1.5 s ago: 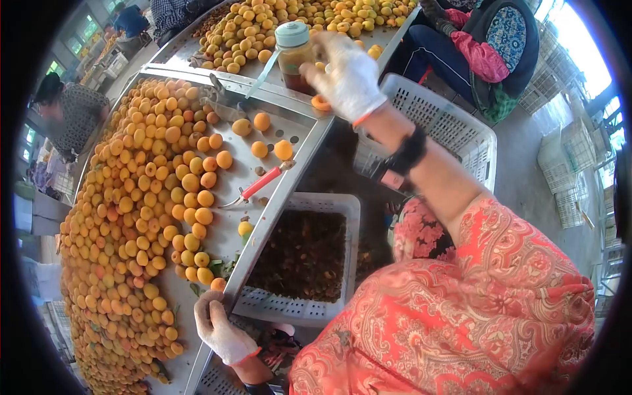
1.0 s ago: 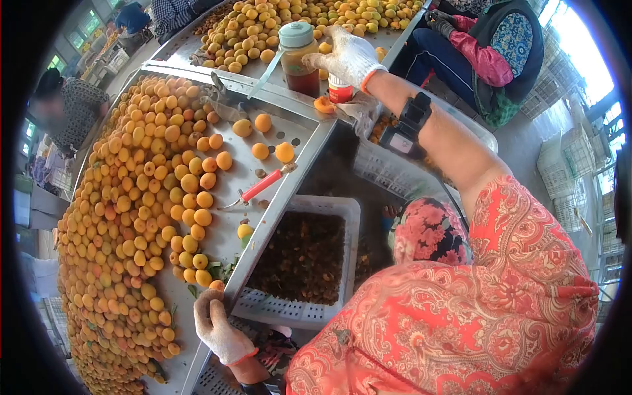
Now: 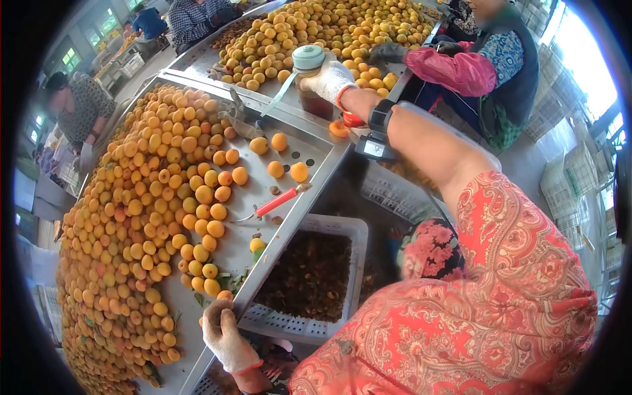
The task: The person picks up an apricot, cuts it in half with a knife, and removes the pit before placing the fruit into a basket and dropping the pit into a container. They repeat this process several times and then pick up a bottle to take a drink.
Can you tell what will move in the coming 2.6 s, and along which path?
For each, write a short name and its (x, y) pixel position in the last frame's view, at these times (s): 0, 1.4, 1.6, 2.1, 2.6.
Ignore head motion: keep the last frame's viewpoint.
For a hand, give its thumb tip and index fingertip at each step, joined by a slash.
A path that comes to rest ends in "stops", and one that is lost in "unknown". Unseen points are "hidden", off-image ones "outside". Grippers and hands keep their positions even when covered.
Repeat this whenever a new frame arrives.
left hand: (227, 313)/(229, 306) outside outside unknown

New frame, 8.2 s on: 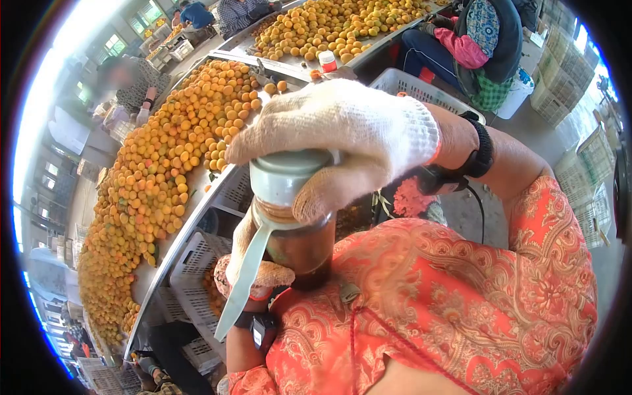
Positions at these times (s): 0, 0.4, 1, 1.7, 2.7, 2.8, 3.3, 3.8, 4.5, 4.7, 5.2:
clear tea bottle with strap: (299, 237) (307, 233) (294, 208) (296, 191) (286, 135) (290, 138) (309, 174) (303, 152) (280, 145) (285, 148) (291, 159)
pale green bottle lid: (289, 173) (289, 175) (283, 154) (289, 137) (281, 105) (282, 96) (296, 123) (288, 112) (270, 113) (275, 117) (277, 123)
right hand: (300, 219)/(249, 159) (282, 193)/(297, 154) (288, 179)/(297, 142) (303, 149)/(269, 128) (265, 92)/(286, 86) (263, 100)/(287, 95) (293, 124)/(275, 119) (284, 120)/(281, 117) (269, 128)/(275, 106) (273, 127)/(262, 105) (271, 131)/(289, 122)

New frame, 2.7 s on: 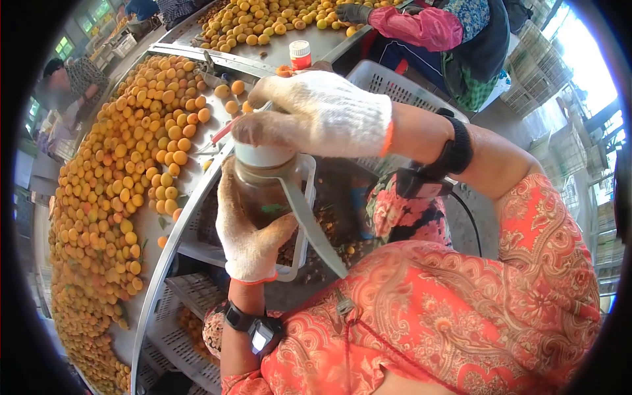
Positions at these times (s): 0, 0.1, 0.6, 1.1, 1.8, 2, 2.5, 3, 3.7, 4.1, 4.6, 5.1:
clear tea bottle with strap: (267, 188) (272, 191) (318, 255) (296, 211) (257, 198) (265, 204) (274, 214) (258, 145) (268, 40) stops
pale green bottle lid: (263, 152) (263, 132) (310, 208) (278, 164) (241, 160) (251, 170) (252, 172) (246, 91) (258, 10) (265, 17) (270, 20) (270, 20)
left hand: (295, 214)/(243, 156) (297, 215)/(250, 161) (319, 271)/(292, 188) (317, 245)/(281, 176) (276, 222)/(227, 169) (282, 236)/(250, 174) (302, 235)/(261, 176) (219, 206)/(192, 183) (211, 210)/(213, 194) (211, 199)/(220, 190) (263, 187)/(268, 175) (318, 164)/(315, 165)
right hand: (236, 139)/(265, 109) (233, 153)/(267, 126) (317, 226)/(266, 200) (277, 191)/(264, 173) (247, 197)/(246, 144) (254, 195)/(226, 147) (246, 194)/(270, 168) (240, 121)/(247, 87) (251, 21)/(262, 7) (257, 22)/(271, 7) (442, 155)/(446, 138) (448, 279)/(446, 276)

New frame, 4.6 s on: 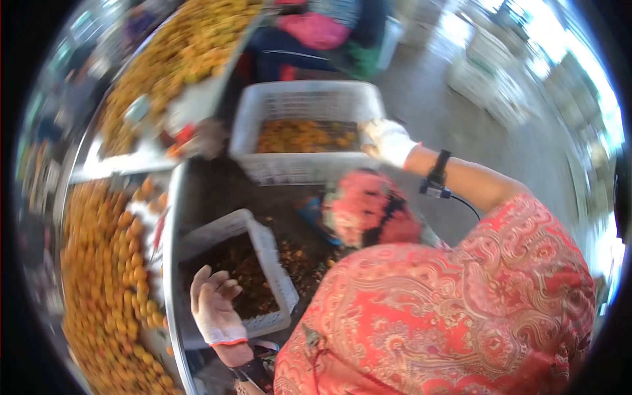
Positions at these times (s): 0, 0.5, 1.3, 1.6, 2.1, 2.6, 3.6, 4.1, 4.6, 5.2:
red-handled knife: (159, 232) (159, 232) (159, 232) (159, 232) (159, 232) (159, 232) (159, 232) (154, 250) (171, 288) (186, 294)
apricot: (166, 324) (166, 324) (166, 324) (166, 324) (166, 324) (166, 324) (166, 324) (166, 324) (163, 318) (159, 310)
left hand: (204, 286)/(205, 268) (240, 237)/(241, 234) (279, 203)/(281, 202) (250, 245)/(256, 238) (297, 198)/(294, 193) (327, 243)/(312, 218) (196, 350)/(197, 337) (141, 352)/(139, 343) (155, 304)/(148, 295) (156, 319)/(151, 301)
right hand: (365, 148)/(362, 128) (438, 245)/(435, 243) (425, 235)/(424, 233) (419, 178)/(418, 174) (437, 249)/(434, 249) (433, 256)/(429, 258) (220, 239)/(211, 215) (156, 251)/(156, 244) (174, 297)/(176, 287) (194, 306)/(193, 295)

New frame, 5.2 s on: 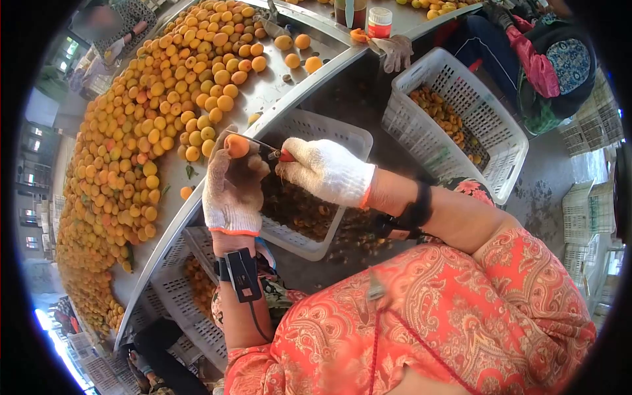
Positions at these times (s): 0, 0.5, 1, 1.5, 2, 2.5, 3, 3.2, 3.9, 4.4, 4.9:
red-handled knife: (280, 154) (258, 165) (264, 180) (267, 175) (271, 169) (274, 169) (277, 166) (277, 168) (258, 130) (264, 135) (245, 156)
apricot: (237, 145) (222, 163) (224, 172) (237, 163) (246, 159) (244, 153) (247, 150) (252, 152) (269, 152) hidden hidden
left hand: (222, 151)/(232, 131) (230, 168)/(225, 148) (233, 169)/(227, 161) (223, 156)/(242, 153) (238, 156)/(239, 137) (232, 153)/(259, 148) (230, 152)/(247, 141) (240, 151)/(256, 144) (269, 153)/(284, 148) (279, 154)/(282, 133) (258, 157)/(285, 150)
right hand: (283, 171)/(288, 161) (268, 180)/(270, 170) (269, 196)/(278, 183) (269, 189)/(279, 179) (273, 186)/(282, 175) (273, 187)/(278, 174) (274, 184)/(286, 174) (275, 184)/(286, 176) (271, 143)/(283, 138) (274, 136)/(276, 145) (261, 159)/(274, 163)

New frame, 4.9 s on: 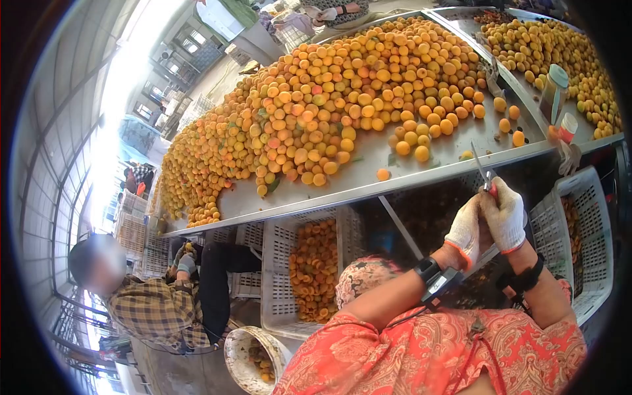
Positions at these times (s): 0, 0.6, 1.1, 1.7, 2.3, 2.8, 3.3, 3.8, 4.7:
red-handled knife: (489, 183) (488, 182) (489, 191) (542, 173) (543, 195) (534, 193) (485, 218) (505, 198) (500, 196)
apricot: hidden (474, 212) (474, 212) (484, 203) (485, 202) (475, 204) (475, 200) (482, 206) hidden
left hand: (480, 187)/(496, 194) (465, 183)/(479, 183) (471, 190)/(479, 189) (489, 206)/(494, 192) (491, 206)/(494, 193) (476, 205)/(480, 195) (468, 184)/(479, 186) (478, 201)/(483, 192) (358, 179)/(358, 171)
right hand: (484, 190)/(488, 198) (480, 194)/(485, 186) (488, 206)/(488, 191) (527, 171)/(518, 171) (519, 181)/(512, 191) (529, 173)/(519, 181) (478, 217)/(483, 202) (488, 194)/(480, 204) (495, 205)/(490, 209)

